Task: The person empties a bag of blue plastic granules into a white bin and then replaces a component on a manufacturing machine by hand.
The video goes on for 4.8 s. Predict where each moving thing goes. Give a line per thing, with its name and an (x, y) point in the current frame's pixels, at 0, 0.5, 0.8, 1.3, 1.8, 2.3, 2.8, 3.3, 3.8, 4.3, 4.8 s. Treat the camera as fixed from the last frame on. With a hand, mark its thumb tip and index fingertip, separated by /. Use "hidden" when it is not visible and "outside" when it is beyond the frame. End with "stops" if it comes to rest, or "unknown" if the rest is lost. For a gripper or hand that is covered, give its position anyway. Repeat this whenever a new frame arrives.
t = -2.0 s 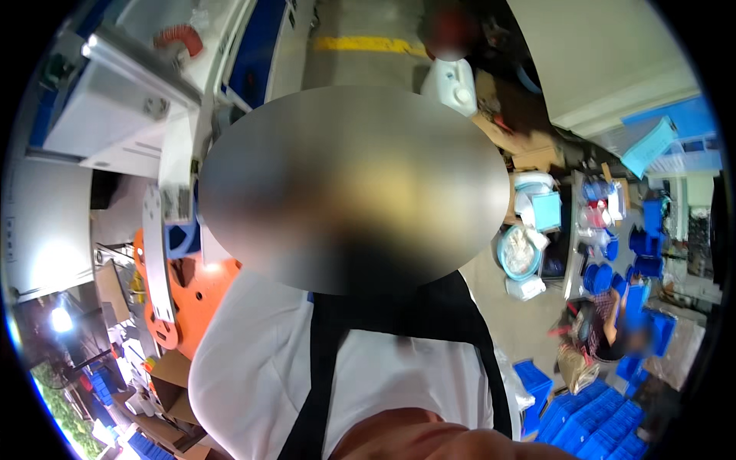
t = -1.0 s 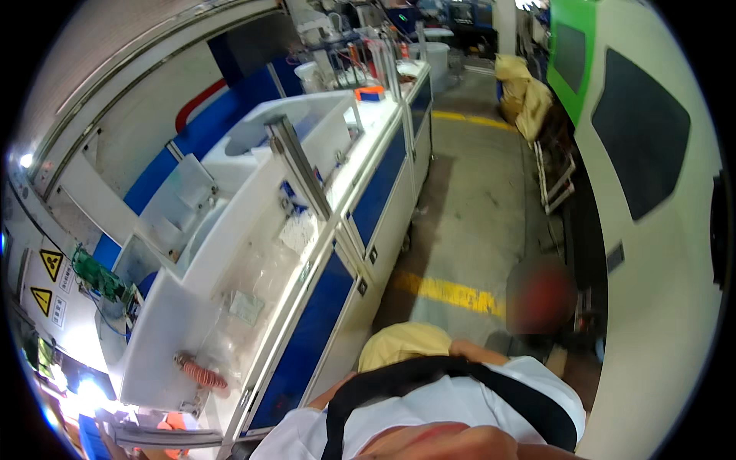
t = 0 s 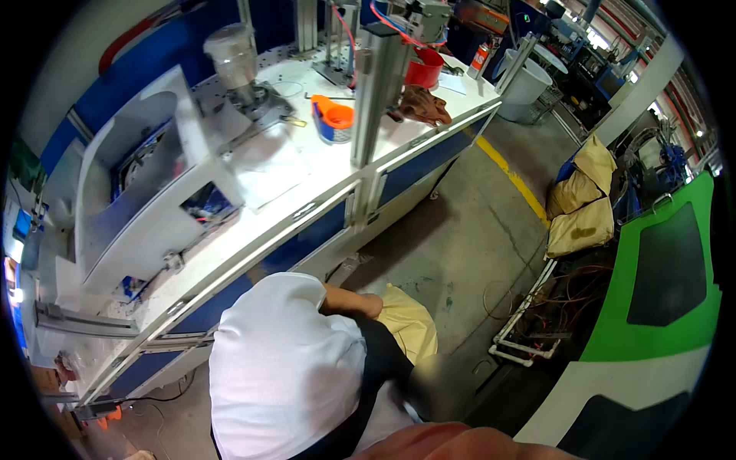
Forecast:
yellow paper sack of granules: (407, 324) (492, 272) (508, 242) (528, 194) (528, 157) (531, 136) (523, 110) stops
left hand: (371, 320)/(369, 316) (470, 241)/(467, 241) (490, 215)/(485, 215) (507, 178)/(503, 179) (519, 136)/(515, 137) (514, 128)/(512, 128) (489, 102)/(487, 104) (528, 128)/(528, 132) (541, 113)/(539, 115) (574, 159)/(573, 163) (574, 145)/(573, 146)
right hand: (429, 378)/(432, 376) (476, 326)/(475, 328) (519, 280)/(514, 286) (549, 218)/(547, 224) (542, 181)/(542, 185) (554, 147)/(554, 149) (548, 110)/(547, 113) (555, 90)/(555, 89) (554, 79)/(555, 78) (547, 68)/(546, 66) (542, 60)/(542, 60)

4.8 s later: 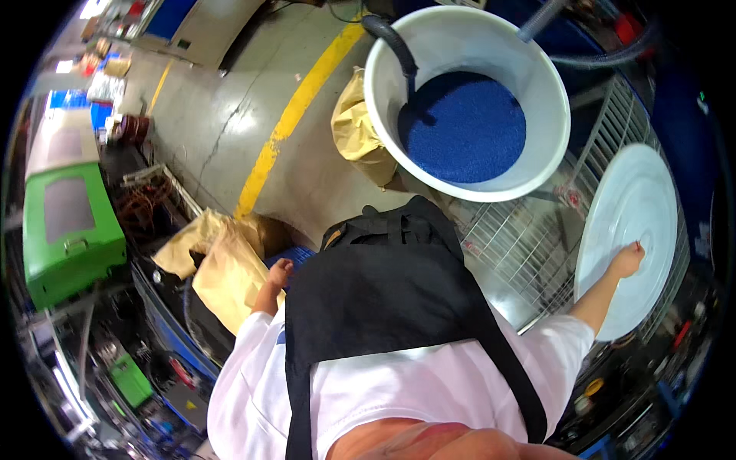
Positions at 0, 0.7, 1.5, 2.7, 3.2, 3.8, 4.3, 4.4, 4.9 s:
small orange utility knife: (638, 245) (363, 139) (371, 161) (382, 157) (373, 154) (402, 173) (392, 164) (393, 160) (382, 153)
left hand: (290, 264)/(293, 263) (279, 189)/(279, 189) (390, 167)/(398, 160) (392, 179)/(393, 181) (394, 179)/(394, 182) (397, 185)/(399, 187) (291, 183)/(285, 179) (309, 180)/(305, 170) (390, 162)/(396, 159)
right hand: (635, 243)/(636, 247) (386, 165)/(386, 163) (388, 202)/(381, 208) (392, 184)/(389, 185) (405, 185)/(402, 180) (424, 201)/(427, 201) (407, 191)/(410, 194) (404, 186)/(408, 188) (398, 179)/(400, 184)

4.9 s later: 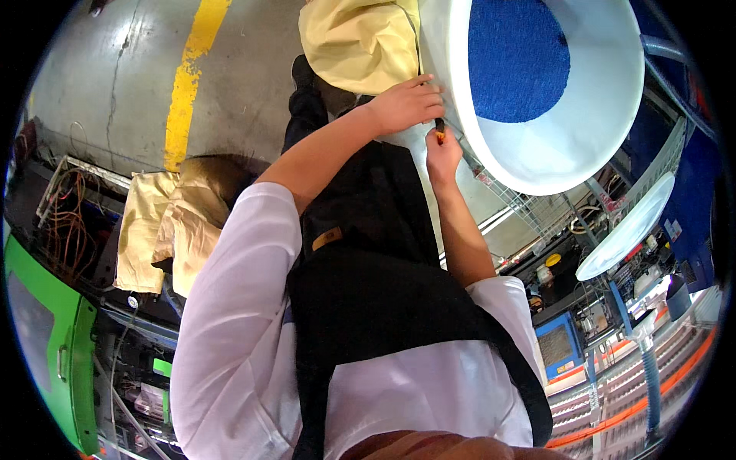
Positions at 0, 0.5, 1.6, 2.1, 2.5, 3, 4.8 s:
yellow paper sack of granules: (360, 44) (359, 43) (366, 40) (380, 36) stops
small orange utility knife: (439, 130) (442, 143) (432, 122) hidden hidden hidden (540, 114)
white stitching string: hidden hidden hidden (365, 178) (151, 174) hidden hidden
left hand: (426, 116)/(435, 112) (427, 100)/(419, 95) (419, 104)/(409, 104) (358, 163)/(367, 157) (121, 213)/(147, 219) (217, 106)/(209, 73) unknown
right hand: (429, 131)/(431, 136) (426, 140)/(426, 142) (412, 120)/(413, 124) (379, 211)/(383, 211) (331, 100)/(310, 77) (279, 29)/(281, 33) (534, 116)/(531, 114)

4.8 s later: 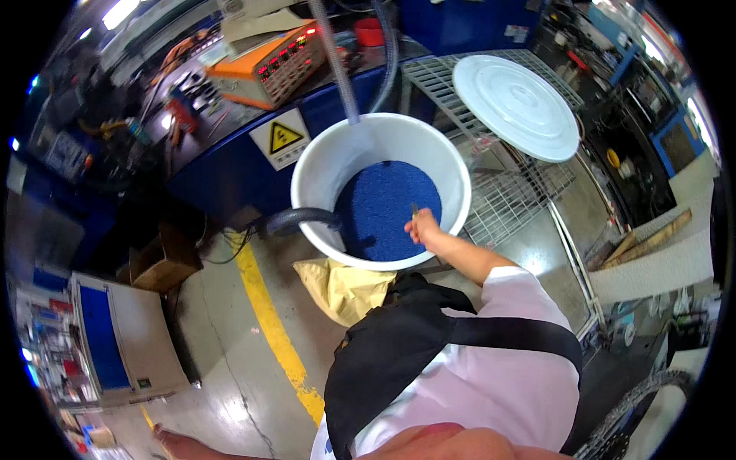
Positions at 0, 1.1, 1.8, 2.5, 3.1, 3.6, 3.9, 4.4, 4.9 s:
yellow paper sack of granules: (345, 290) (345, 290) (322, 296) (326, 298) (328, 320) (344, 309) (345, 309) (355, 324) (390, 350)
small orange utility knife: (414, 212) hidden hidden hidden hidden hidden hidden hidden (514, 115)
white stitching string: hidden (354, 398) (357, 358) (373, 368) (300, 332) (315, 315) hidden hidden hidden
left hand: (164, 427)/(163, 423) (359, 410)/(355, 411) (361, 360)/(360, 361) (378, 369)/(381, 370) (328, 343)/(299, 324) (315, 316)/(322, 311) (295, 322)/(308, 320) (300, 330)/(309, 334) (347, 325)/(350, 337)
right hand: (415, 216)/(413, 218) (419, 292)/(422, 291) (392, 286)/(390, 272) (393, 263)/(388, 265) (387, 330)/(386, 330) (383, 328)/(379, 331) (398, 330)/(390, 331) (396, 350)/(390, 349) (439, 378)/(431, 378)

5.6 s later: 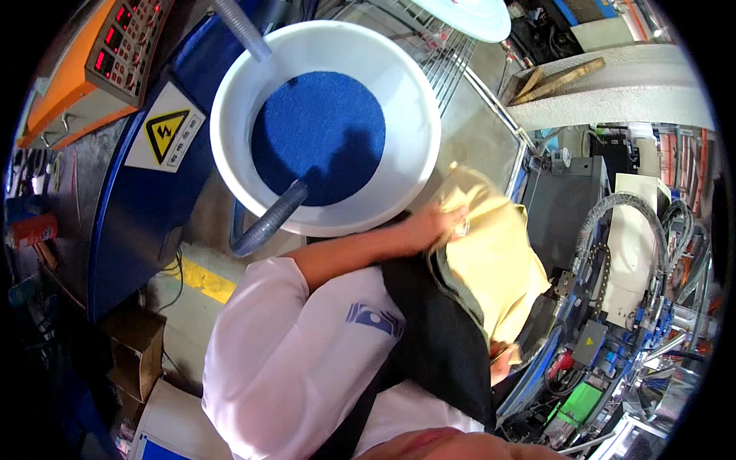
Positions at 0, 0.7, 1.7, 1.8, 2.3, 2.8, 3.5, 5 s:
yellow paper sack of granules: (489, 259) (419, 150) (416, 171) (420, 163) (416, 161) (429, 159) (439, 143) (437, 166)
left hand: (463, 206)/(463, 219) (281, 149)/(300, 135) (399, 188)/(387, 195) (399, 187)/(388, 194) (402, 183)/(390, 188) (385, 188)/(379, 191) (469, 218)/(452, 178) (426, 181)/(419, 162)
right hand: (514, 344)/(496, 352) (359, 78)/(351, 96) (414, 104)/(399, 94) (473, 101)/(468, 97) (498, 161)/(484, 165) (522, 173)/(512, 173) (464, 182)/(462, 179) (528, 192)/(516, 190)

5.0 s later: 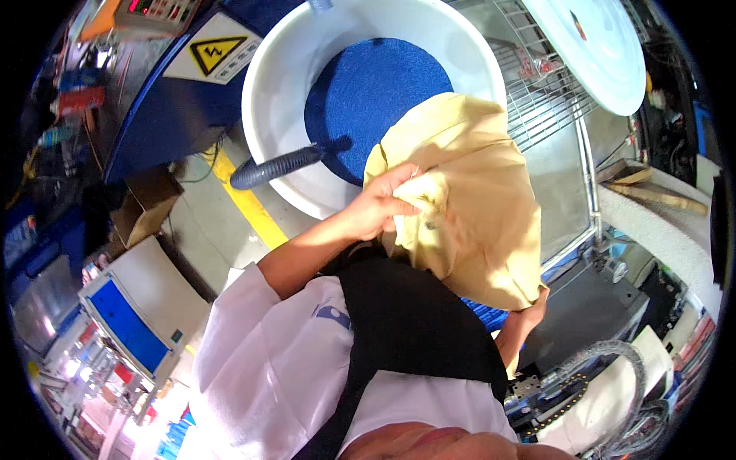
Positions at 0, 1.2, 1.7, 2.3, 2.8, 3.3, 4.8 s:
yellow paper sack of granules: (462, 201) (463, 228) (399, 208) outside (267, 258) (338, 404) (404, 428)
white stitching string: hidden (226, 305) hidden hidden hidden hidden (286, 343)
left hand: (417, 214)/(425, 189) (89, 268)/(90, 215) (178, 374)/(159, 362) (237, 378)/(236, 365) (307, 369)/(311, 365) (422, 416)/(415, 410) (345, 418)/(346, 415)

